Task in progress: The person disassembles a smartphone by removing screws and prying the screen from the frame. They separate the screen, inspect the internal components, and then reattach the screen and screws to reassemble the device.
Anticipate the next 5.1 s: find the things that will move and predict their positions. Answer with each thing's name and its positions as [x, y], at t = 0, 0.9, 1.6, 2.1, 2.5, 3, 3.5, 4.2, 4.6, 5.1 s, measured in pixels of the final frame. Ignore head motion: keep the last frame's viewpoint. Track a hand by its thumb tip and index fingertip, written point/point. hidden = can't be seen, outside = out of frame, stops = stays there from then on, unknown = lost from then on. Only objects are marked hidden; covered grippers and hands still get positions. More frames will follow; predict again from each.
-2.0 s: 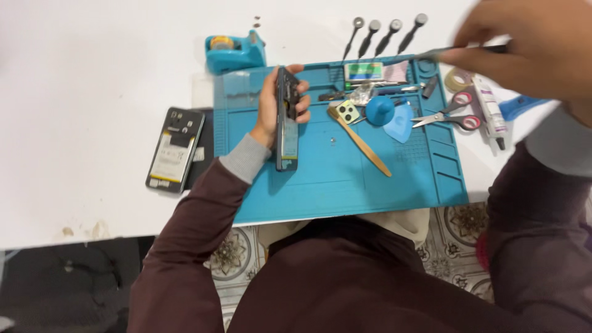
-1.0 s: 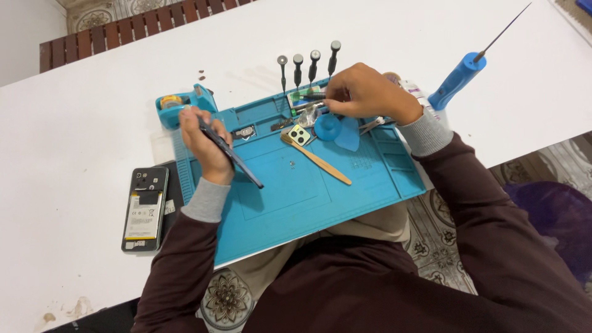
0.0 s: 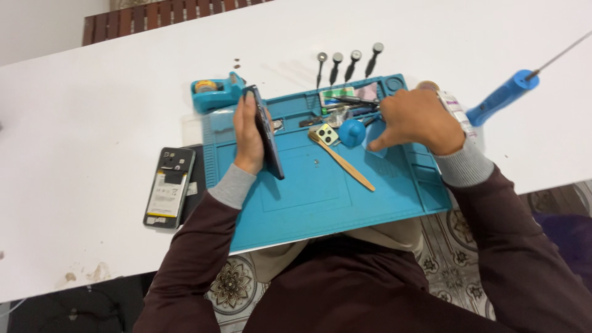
black smartphone with exposed battery: [266, 132] [273, 136] [272, 134] [277, 134] [281, 127] [276, 127] [284, 125] stops
blue plastic pry card: [376, 138] [382, 115] [395, 97] [396, 107] [398, 116] stops
small translucent pry pick: [337, 117] [337, 117] [341, 112] [344, 107] [308, 107] [300, 122] [312, 135] [309, 141] stops
left hand: [248, 97]/[261, 106] [253, 100]/[267, 117] [254, 100]/[269, 104] [260, 98]/[273, 102] [262, 94]/[272, 95] [263, 95]/[270, 100] [284, 97]/[287, 105] stops
right hand: [377, 150]/[405, 130] [391, 118]/[400, 114] [338, 133]/[363, 127] [346, 118]/[357, 120] [316, 122]/[328, 125] [304, 131]/[312, 132] [310, 139]/[317, 138] [307, 149]/[319, 147] stops

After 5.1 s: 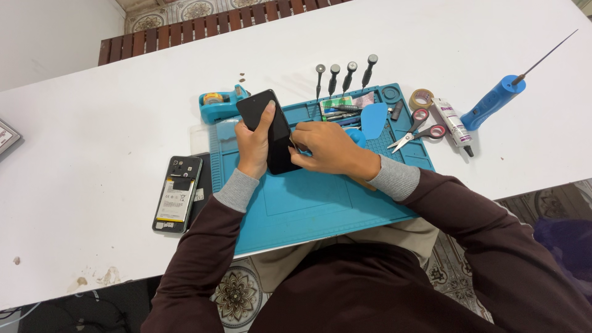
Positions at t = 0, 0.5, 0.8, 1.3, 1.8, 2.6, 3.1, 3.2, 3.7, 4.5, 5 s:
black smartphone with exposed battery: [271, 131] [270, 129] [269, 130] [269, 129] [269, 129] [268, 129] [276, 132] [278, 131] [287, 132] [282, 133] [280, 133]
small translucent pry pick: [295, 145] [294, 143] [294, 141] [288, 123] [290, 126] [293, 134] [297, 138] [300, 132] [309, 130] stops
left hand: [272, 107]/[275, 116] [270, 105]/[274, 115] [268, 105]/[272, 114] [270, 105]/[274, 111] [269, 106]/[274, 112] [266, 104]/[270, 110] [273, 109]/[275, 113] [274, 111]/[278, 115] [300, 121]/[299, 121] [283, 117]/[286, 115] [281, 118]/[283, 115]
right hand: [292, 152]/[301, 150] [291, 151]/[301, 148] [293, 145]/[302, 145] [290, 132]/[299, 133] [289, 135]/[303, 138] [294, 143]/[301, 144] [295, 144]/[308, 146] [299, 140]/[313, 143] [310, 138]/[322, 143] [310, 133]/[318, 141] [310, 133]/[315, 139]

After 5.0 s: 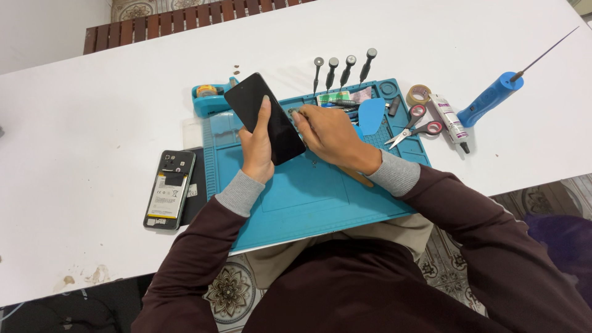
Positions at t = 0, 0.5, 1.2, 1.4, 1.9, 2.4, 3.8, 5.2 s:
black smartphone with exposed battery: [265, 119] [265, 120] [264, 119] [264, 119] [264, 117] [261, 115] [218, 106] [241, 116]
left hand: [266, 103]/[269, 101] [266, 104]/[270, 105] [264, 102]/[268, 109] [264, 102]/[269, 107] [266, 100]/[269, 110] [278, 108]/[276, 112] [225, 94]/[229, 94] [248, 102]/[252, 101]
right hand: [294, 119]/[300, 125] [292, 121]/[301, 128] [294, 122]/[302, 128] [293, 122]/[301, 127] [292, 127]/[297, 128] [290, 130]/[304, 135] [284, 152]/[296, 152] [283, 132]/[283, 105]

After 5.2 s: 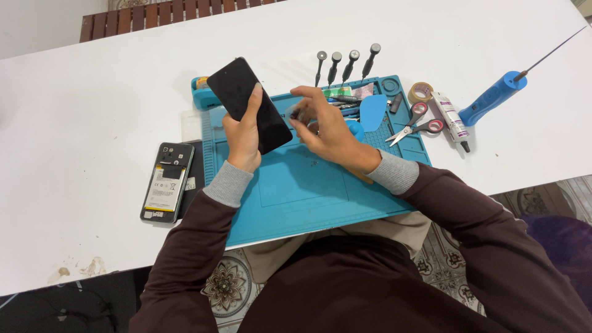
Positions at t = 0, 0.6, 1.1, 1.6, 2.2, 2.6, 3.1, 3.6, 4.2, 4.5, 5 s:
black smartphone with exposed battery: [250, 105] [254, 108] [256, 112] [238, 110] [241, 110] [225, 109] [221, 109] [221, 116] [219, 118] [223, 116] [231, 106]
small translucent pry pick: [299, 112] [297, 117] [292, 120] [280, 129] [279, 129] [279, 130] hidden hidden hidden hidden hidden
left hand: [257, 91]/[261, 91] [266, 97]/[268, 100] [271, 104]/[271, 109] [255, 102]/[254, 105] [269, 109]/[259, 110] [246, 97]/[235, 97] [214, 98]/[231, 103] [218, 104]/[233, 114] [211, 103]/[224, 110] [218, 106]/[231, 116] [232, 101]/[243, 97]
right hand: [293, 123]/[294, 96] [291, 126]/[286, 107] [288, 127]/[291, 132] [281, 135]/[289, 136] [277, 136]/[292, 140] [282, 134]/[290, 137] [262, 156]/[273, 158] [262, 164]/[273, 163] [259, 165]/[259, 146] [264, 156]/[270, 144] [281, 111]/[293, 111]

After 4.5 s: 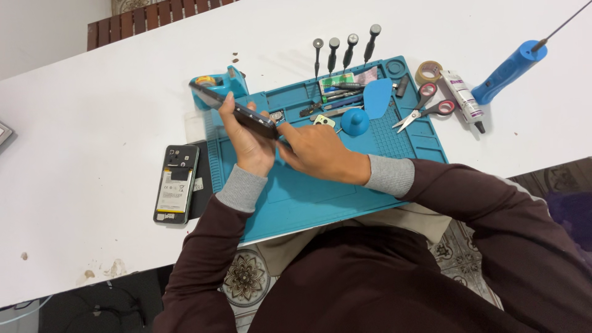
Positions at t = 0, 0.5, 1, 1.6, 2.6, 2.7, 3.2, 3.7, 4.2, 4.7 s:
black smartphone with exposed battery: [235, 109] [242, 98] [247, 101] [247, 101] [240, 108] [241, 108] [238, 106] [238, 108] [232, 98] [228, 99]
left hand: [229, 99]/[243, 108] [242, 93]/[253, 87] [249, 96]/[262, 94] [238, 94]/[261, 93] [233, 90]/[254, 96] [232, 87]/[254, 96] [232, 87]/[256, 91] [233, 89]/[249, 103] [235, 94]/[238, 67] [227, 88]/[238, 82]
right hand: [278, 146]/[283, 133] [292, 99]/[305, 97] [292, 93]/[310, 97] [286, 98]/[303, 100] [291, 110]/[284, 90] [289, 112]/[282, 92] [294, 108]/[281, 89] [289, 109]/[284, 91] [279, 110]/[276, 76] [282, 97]/[280, 100]

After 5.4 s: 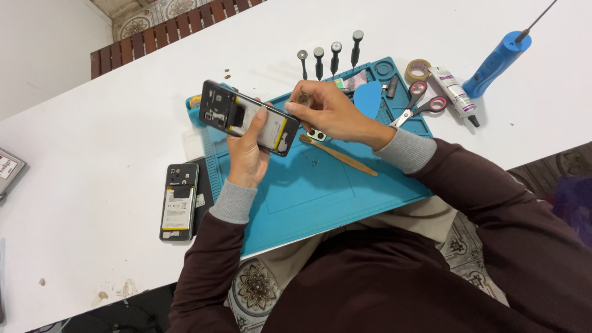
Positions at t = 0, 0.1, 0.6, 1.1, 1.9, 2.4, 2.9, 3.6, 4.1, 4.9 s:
black smartphone with exposed battery: [249, 118] [252, 116] [277, 126] [280, 129] [281, 119] [272, 107] [273, 102] [270, 102] [216, 95] [195, 99]
black plastic phone frame: [249, 119] [251, 117] [276, 129] [280, 131] [286, 127] [278, 122] [267, 129] [270, 138] [271, 132] [270, 182]
small translucent pry pick: [302, 100] [302, 102] [301, 98] [306, 92] [308, 91] [309, 90] hidden hidden hidden hidden
left hand: [262, 113]/[256, 103] [265, 113]/[259, 105] [284, 126]/[283, 118] [289, 130]/[290, 124] [276, 113]/[283, 106] [238, 108]/[273, 94] [231, 113]/[264, 97] [242, 113]/[264, 98] [188, 109]/[201, 85] [163, 109]/[175, 82]
right hand: [288, 107]/[293, 113] [289, 109]/[294, 116] [293, 101]/[295, 109] [297, 92]/[299, 101] [315, 68]/[318, 85] [299, 94]/[307, 95] [286, 146]/[297, 140] [287, 158]/[291, 145] [299, 142]/[308, 137] [290, 186]/[299, 179]

